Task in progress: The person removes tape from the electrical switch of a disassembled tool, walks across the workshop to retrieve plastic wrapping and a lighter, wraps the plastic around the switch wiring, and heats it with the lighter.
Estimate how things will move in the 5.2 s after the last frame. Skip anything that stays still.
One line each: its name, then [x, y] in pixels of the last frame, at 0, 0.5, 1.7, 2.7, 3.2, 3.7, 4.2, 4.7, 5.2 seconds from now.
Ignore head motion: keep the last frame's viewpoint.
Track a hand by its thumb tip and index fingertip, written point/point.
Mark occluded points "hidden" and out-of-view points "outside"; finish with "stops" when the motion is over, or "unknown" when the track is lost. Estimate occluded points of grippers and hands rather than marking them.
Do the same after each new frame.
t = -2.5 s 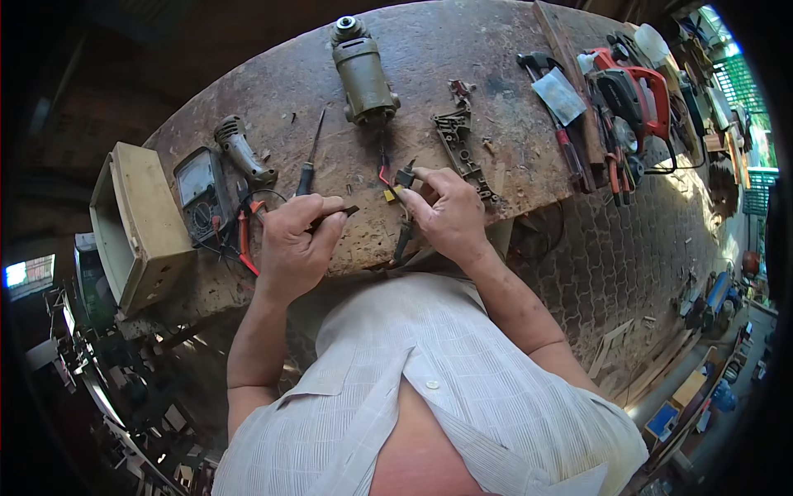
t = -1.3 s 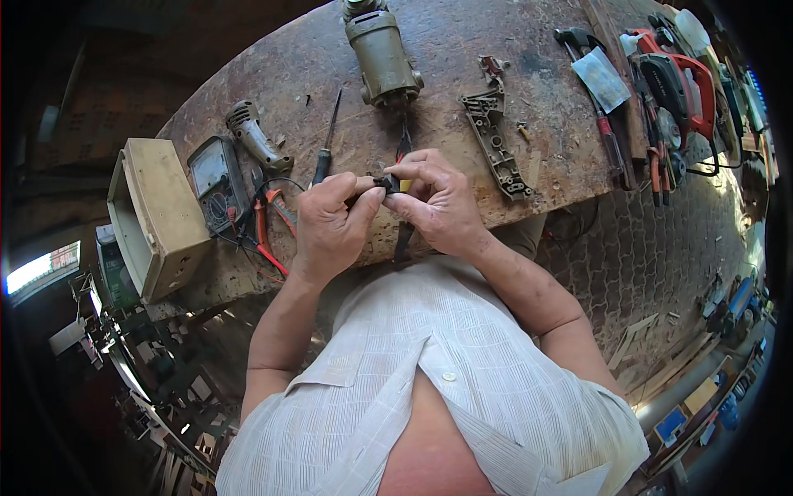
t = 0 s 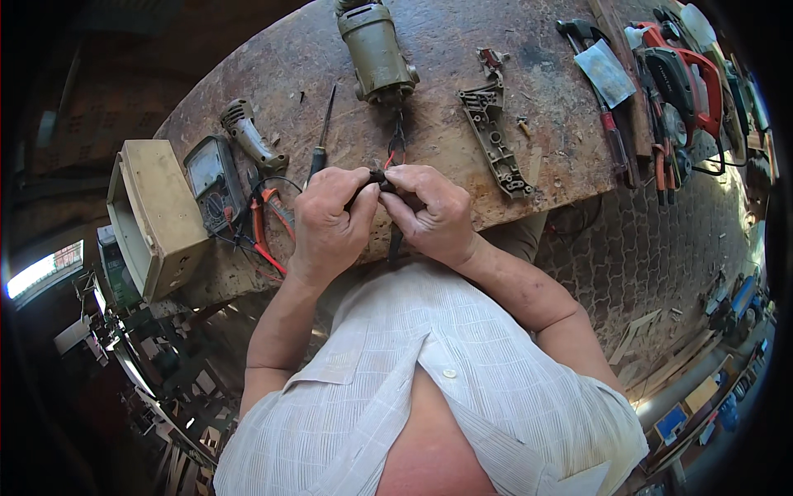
black electrical tape roll: [361, 190] [357, 188] [354, 189] [389, 253] [382, 259] [372, 265] [364, 254] [364, 250] [371, 250]
black wired tool switch: [383, 180] [385, 180] [409, 182] stops
left hand: [373, 187]/[373, 179] [369, 183]/[371, 173] [358, 192]/[366, 184] [383, 264]/[388, 253] [393, 275]/[394, 240] [387, 280]/[376, 251] [375, 268]/[381, 244] [377, 255]/[377, 232] [371, 256]/[357, 252]
right hand: [386, 193]/[391, 174] [386, 194]/[397, 175] [403, 195]/[415, 169] [413, 247]/[415, 235] [414, 250]/[417, 246] [448, 237]/[450, 232] [448, 233]/[450, 227] [450, 227]/[449, 225] [450, 224]/[446, 223]

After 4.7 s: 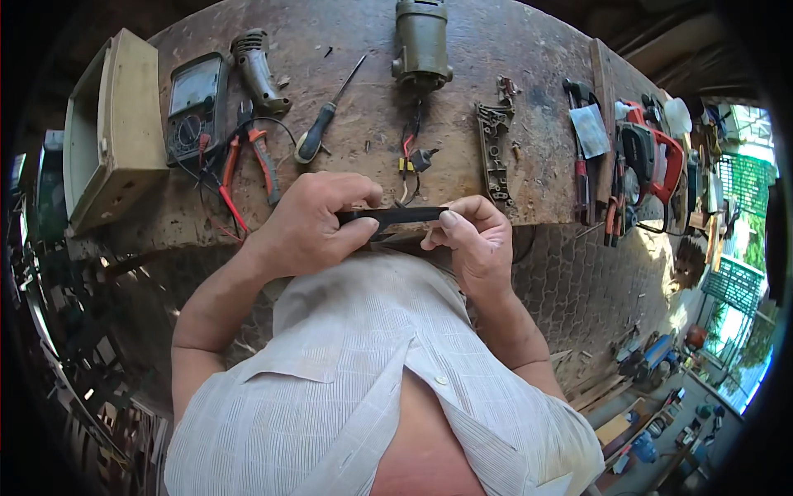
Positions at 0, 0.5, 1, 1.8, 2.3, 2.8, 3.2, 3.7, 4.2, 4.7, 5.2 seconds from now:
black electrical tape roll: [354, 218] [366, 219] [379, 224] [370, 223] [361, 239] [331, 223] [307, 204] [285, 216] [316, 223] [368, 238] [347, 223]
left hand: [367, 226]/[372, 204] [362, 226]/[352, 216] [385, 232]/[391, 206] [378, 235]/[359, 222] [359, 249]/[372, 221] [350, 226]/[337, 213] [324, 205]/[322, 196] [291, 232]/[304, 193] [322, 236]/[339, 196] [364, 239]/[374, 223] [364, 229]/[389, 195]
right hand: [446, 214]/[443, 213] [445, 212]/[439, 212] [411, 229]/[415, 224] [425, 222]/[428, 217] [416, 231]/[420, 226] [430, 203]/[429, 204] [468, 192]/[465, 194] [348, 237]/[338, 186] [367, 228]/[366, 179] [414, 243]/[427, 196] [428, 222]/[439, 180]

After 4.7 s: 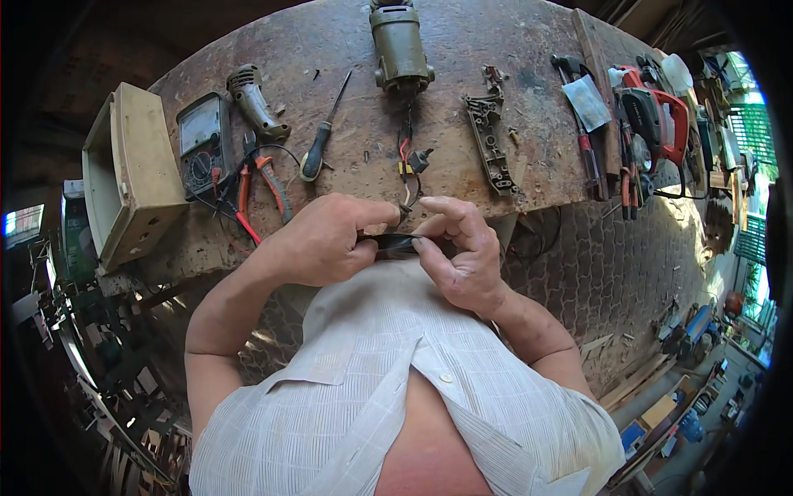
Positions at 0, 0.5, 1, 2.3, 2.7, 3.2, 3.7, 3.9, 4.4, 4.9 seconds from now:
black electrical tape roll: [378, 243] [354, 231] [342, 251] [215, 234] [138, 216] stops
small white plastic block: hidden hidden hidden [105, 189] [105, 189] [117, 179] [113, 154] [92, 155] [107, 174] [120, 191]
left hand: [371, 244]/[379, 228] [368, 234]/[386, 199] [341, 264]/[269, 192] [195, 264]/[184, 267] [117, 213]/[121, 208] [116, 179]/[117, 171] [111, 156]/[107, 149] [92, 163]/[90, 156] [135, 177]/[136, 176] [71, 172]/[71, 178]
right hand: [420, 242]/[425, 195] [431, 220]/[437, 177] [384, 227]/[379, 188] [326, 264]/[311, 249] [439, 133]/[433, 120] [471, 116]/[469, 105] [458, 101]/[455, 93] [463, 100]/[461, 94] [461, 94]/[461, 86] [466, 86]/[468, 82]

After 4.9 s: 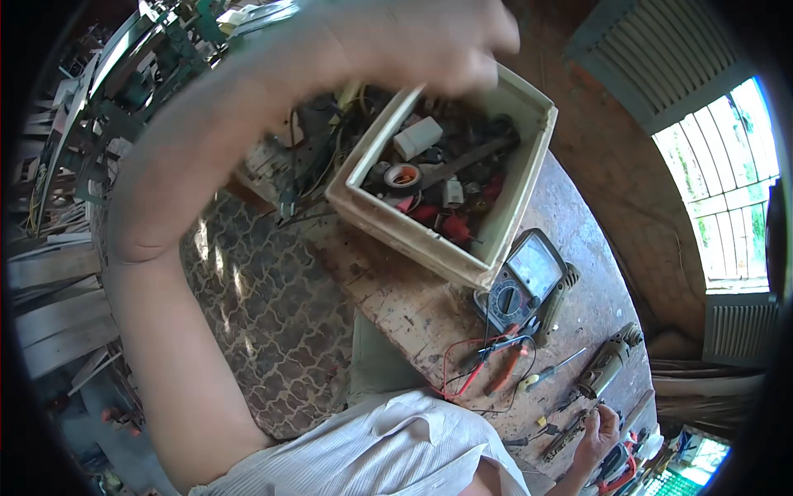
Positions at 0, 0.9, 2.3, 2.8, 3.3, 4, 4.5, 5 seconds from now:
left hand: [491, 75]/[467, 62] [582, 356]/[583, 339] [600, 271]/[592, 256] outside outside [168, 332]/[165, 329] [141, 207]/[141, 210] [223, 41]/[216, 45]
right hand: [596, 411]/[597, 409] [569, 454]/[572, 454] [586, 415]/[579, 416] [544, 486]/[547, 477] [393, 468]/[399, 459] [283, 299]/[301, 291] [278, 10]/[302, 8] [279, 4]/[298, 7]

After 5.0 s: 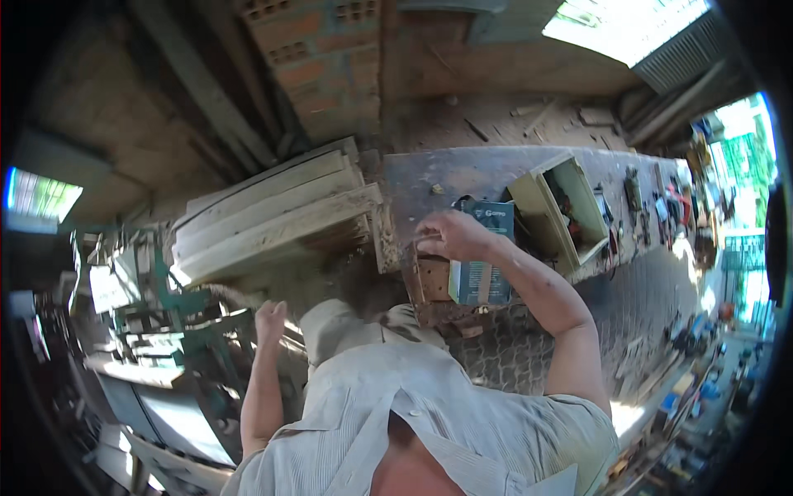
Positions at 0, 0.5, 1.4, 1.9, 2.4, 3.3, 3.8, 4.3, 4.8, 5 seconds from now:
clear plastic wrapping: hidden [456, 166] [456, 166] [453, 170] [460, 145] [536, 379] [568, 406] [608, 364] [599, 351] [617, 308]
left hand: [281, 304]/[280, 313] [412, 133]/[404, 139] [444, 188]/[444, 186] [433, 198]/[434, 197] [459, 125]/[452, 133] [516, 331]/[513, 340] [582, 401]/[580, 404] [607, 364]/[604, 364] [588, 353]/[584, 356] [607, 317]/[604, 321]
right hand: [424, 248]/[422, 232] [502, 138]/[511, 137] [490, 140]/[496, 144] [490, 138]/[493, 139] [486, 146]/[492, 146] [520, 413]/[509, 410] [511, 448]/[508, 446] [520, 434]/[513, 434] [578, 399]/[575, 399] [602, 374]/[601, 376]

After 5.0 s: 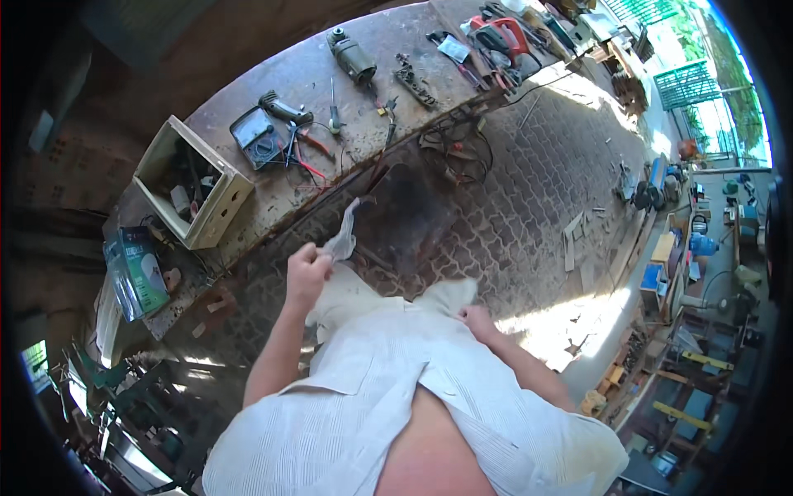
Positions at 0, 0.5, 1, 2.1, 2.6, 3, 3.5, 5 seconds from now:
clear plastic wrapping: [342, 238] [389, 167] [387, 152] [430, 164] [419, 180] [407, 199] [414, 186] [418, 187]
left hand: [328, 259]/[324, 267] [373, 174]/[369, 181] [357, 206]/[357, 212] [412, 187]/[414, 190] [411, 191]/[413, 201] [409, 203]/[406, 207] [405, 197]/[401, 206] [431, 192]/[416, 203]
right hand: [455, 317]/[460, 319] [398, 168]/[394, 163] [410, 133]/[411, 133] [454, 159]/[453, 157] [431, 180]/[422, 164] [414, 197]/[416, 200] [433, 181]/[433, 181] [423, 181]/[427, 178]

